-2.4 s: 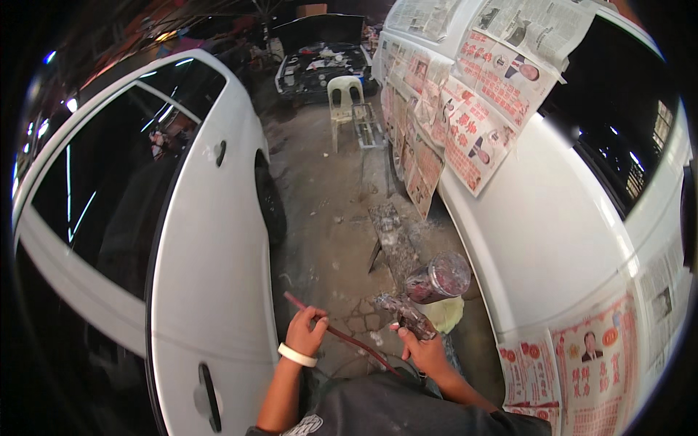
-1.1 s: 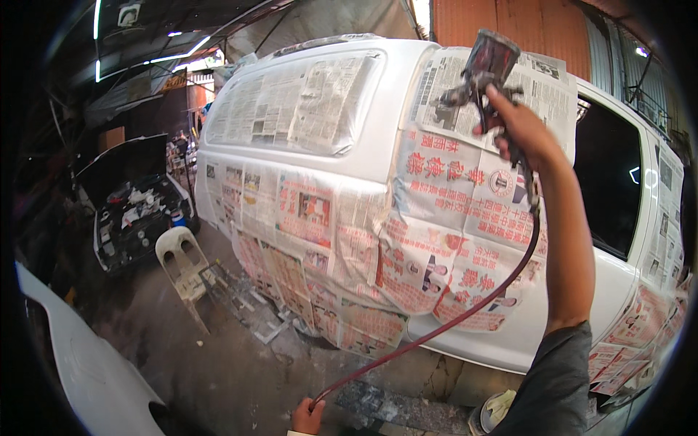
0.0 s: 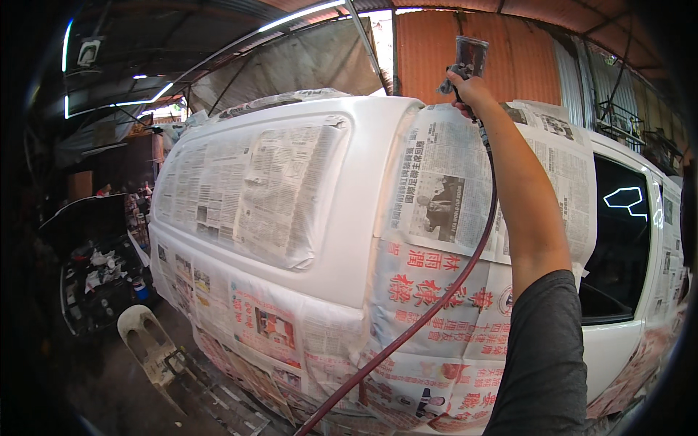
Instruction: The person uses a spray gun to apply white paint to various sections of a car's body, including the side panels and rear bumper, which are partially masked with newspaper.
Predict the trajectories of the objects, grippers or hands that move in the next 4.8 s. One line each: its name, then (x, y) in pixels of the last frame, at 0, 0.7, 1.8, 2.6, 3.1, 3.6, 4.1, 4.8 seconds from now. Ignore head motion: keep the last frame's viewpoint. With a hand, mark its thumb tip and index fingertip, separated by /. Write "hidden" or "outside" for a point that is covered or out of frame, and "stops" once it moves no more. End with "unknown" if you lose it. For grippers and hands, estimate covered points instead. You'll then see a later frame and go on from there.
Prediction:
paint spray gun with cup: (465, 68) (439, 186) (374, 347) (329, 325) (319, 288) (272, 228) (297, 188) (297, 148)
red air hose: (423, 318) (449, 406) outside (268, 432) (264, 419) (259, 407) (262, 403) (281, 387)
left hand: outside outside outside (179, 418)/(181, 424) (174, 401)/(177, 407) (170, 387)/(168, 392) (171, 385)/(168, 389) (174, 383)/(173, 387)
right hand: (448, 72)/(454, 89) (443, 217)/(456, 226) (349, 365)/(363, 367) (305, 336)/(326, 346) (301, 311)/(321, 321) (260, 249)/(288, 267) (283, 210)/(316, 224) (286, 142)/(309, 144)

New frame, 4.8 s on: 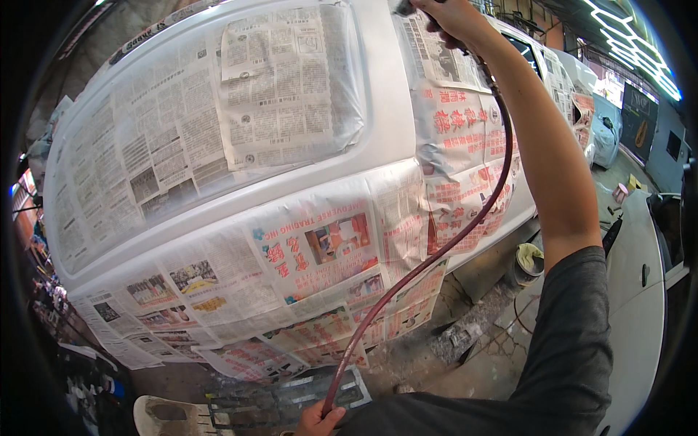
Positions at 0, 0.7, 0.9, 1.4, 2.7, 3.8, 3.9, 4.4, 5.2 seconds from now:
paint spray gun with cup: (408, 5) outside outside outside (464, 175) (184, 237) (204, 228) (450, 142) (140, 217)
red air hose: (442, 252) (439, 219) (428, 203) (432, 176) (343, 350) (250, 385) (259, 383) (373, 364) (231, 394)
left hand: (344, 408)/(338, 417) (349, 387)/(343, 397) (351, 381)/(346, 390) (373, 362)/(371, 373) (263, 432)/outside outside outside outside outside
right hand: outside/(413, 4) outside outside outside (441, 191)/(445, 200) (179, 275)/(200, 263) (200, 265)/(221, 254) (430, 168)/(438, 175) (139, 234)/(162, 242)

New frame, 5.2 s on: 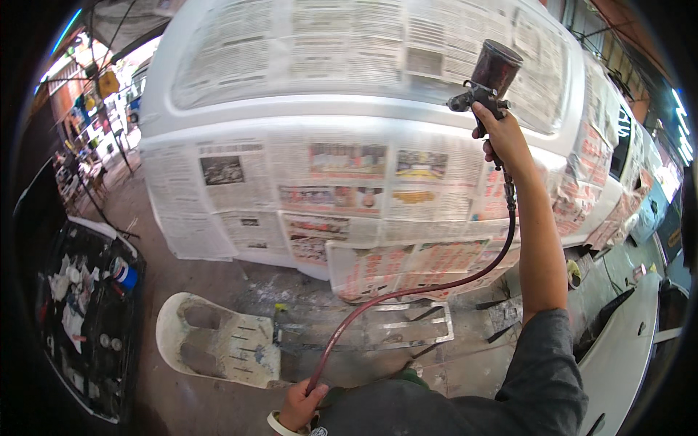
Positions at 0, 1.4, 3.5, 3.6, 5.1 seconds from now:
paint spray gun with cup: (483, 92) (580, 160) (164, 309) (156, 311) (115, 152)
red air hose: (431, 289) (457, 313) (141, 362) (135, 360) (100, 244)
white plastic chair: (221, 341) (221, 341) (190, 329) (186, 327) (153, 288)
left hand: (324, 385)/(319, 396) (356, 394)/(347, 399) (178, 331)/(175, 326) (176, 328)/(174, 324) (144, 285)/(143, 283)
right hand: (477, 103)/(480, 121) (564, 164)/(562, 174) (152, 334)/(171, 331) (146, 331)/(162, 329) (111, 170)/(120, 171)

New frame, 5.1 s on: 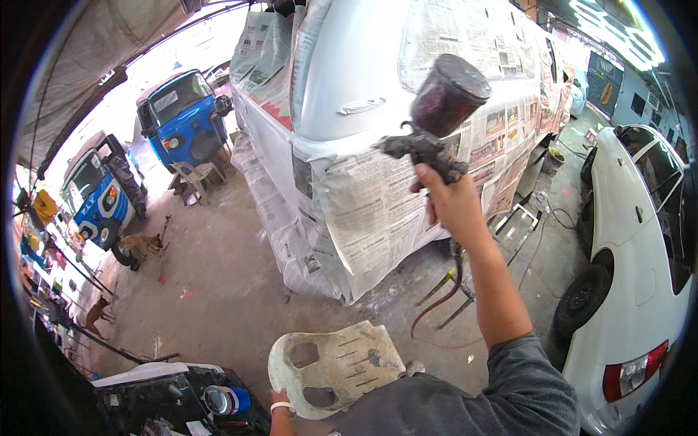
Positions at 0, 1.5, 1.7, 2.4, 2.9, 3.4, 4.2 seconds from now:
paint spray gun with cup: (430, 133) (506, 58) (498, 49) (512, 316) (538, 368) (424, 369) (309, 215)
red air hose: (442, 299) (447, 272) (443, 282) (448, 389) (463, 430) hidden hidden
white plastic chair: (336, 367) (334, 366) (332, 367) (336, 368) (378, 333) (377, 321) (377, 321)
left hand: (283, 388)/(274, 388) (287, 386)/(280, 384) (289, 387)/(282, 383) (298, 393)/(296, 388) (351, 357)/(348, 355) (370, 379)/(368, 375) (277, 358)/(295, 365)
right hand: (418, 166)/(420, 167) (491, 58)/(484, 75) (489, 56)/(479, 76) (504, 347)/(506, 340) (529, 392)/(529, 385) (406, 394)/(417, 380) (264, 242)/(291, 241)

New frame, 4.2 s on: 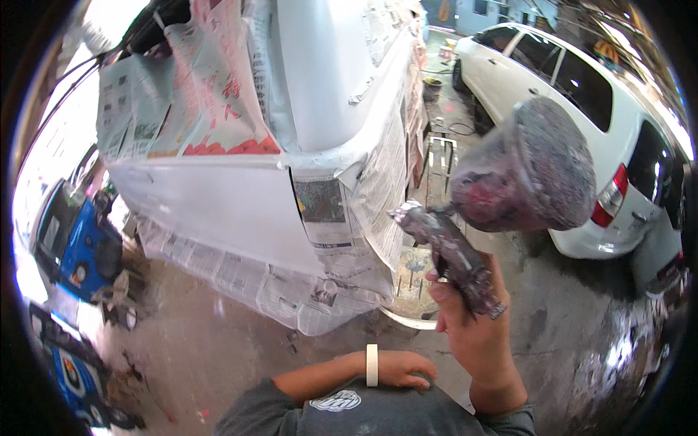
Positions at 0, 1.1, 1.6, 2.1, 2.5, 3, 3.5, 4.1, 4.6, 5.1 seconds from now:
paint spray gun with cup: (464, 218) (369, 140) (440, 49) outside outside outside outside outside hidden outside
red air hose: hidden (340, 358) (392, 348) (392, 349) (378, 306) (503, 245) (472, 133) (445, 89) (466, 92) (485, 114)
left hand: (423, 388)/(436, 377) (350, 395)/(361, 391) (340, 385)/(353, 381) (337, 379)/(349, 375) (330, 371)/(344, 367) (328, 361)/(341, 357) (334, 347)/(345, 341) (337, 335)/(342, 327) (345, 323)/(347, 317) (346, 324)/(346, 318)
right hand: (428, 286)/(448, 260) (338, 201)/(359, 192) (400, 93)/(426, 119) (349, 8)/(396, 32) outside outside outside unknown

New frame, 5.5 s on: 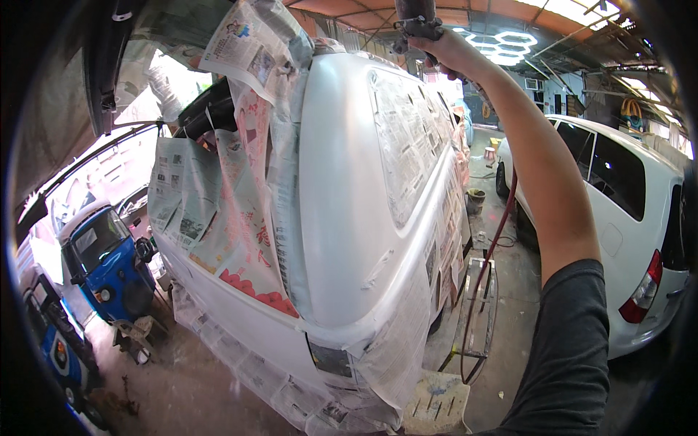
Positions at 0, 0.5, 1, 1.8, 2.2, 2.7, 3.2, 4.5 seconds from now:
paint spray gun with cup: (417, 24) (462, 154) (465, 69) (465, 304) (278, 404) (217, 389) (198, 335) (234, 46)
red air hose: (496, 240) (545, 299) (518, 269) outside (245, 430) outside outside (421, 358)
right hand: (411, 43)/(421, 49) (497, 178)/(496, 171) (465, 92)/(474, 109) (441, 374)/(469, 340) (250, 416)/(285, 425) (210, 381)/(228, 391) (196, 354)/(216, 368) (226, 90)/(261, 81)

